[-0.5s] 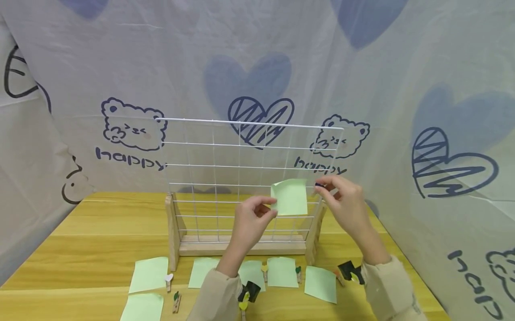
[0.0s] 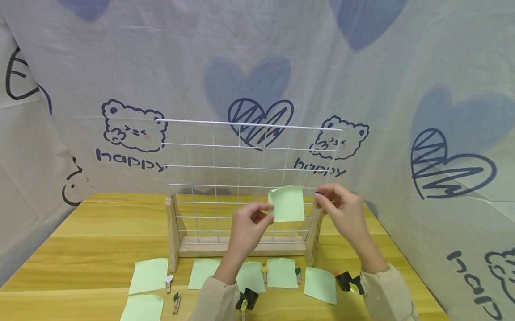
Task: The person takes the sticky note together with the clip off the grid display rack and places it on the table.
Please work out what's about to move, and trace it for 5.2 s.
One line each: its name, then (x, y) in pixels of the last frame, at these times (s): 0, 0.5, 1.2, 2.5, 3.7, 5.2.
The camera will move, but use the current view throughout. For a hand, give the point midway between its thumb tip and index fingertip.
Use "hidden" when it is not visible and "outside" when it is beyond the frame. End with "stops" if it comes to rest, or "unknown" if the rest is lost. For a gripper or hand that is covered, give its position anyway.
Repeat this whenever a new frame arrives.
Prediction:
light green sticky note: (287, 204) (286, 208) (282, 216) (283, 243) (277, 274) (275, 303)
wooden clip with blue heart: (319, 194) (316, 206) (312, 225) (309, 253) (310, 282) (306, 305)
left hand: (272, 209) (271, 214) (267, 221) (268, 245) (263, 272) (261, 299)
right hand: (311, 193) (310, 206) (304, 222) (301, 248) (303, 277) (301, 298)

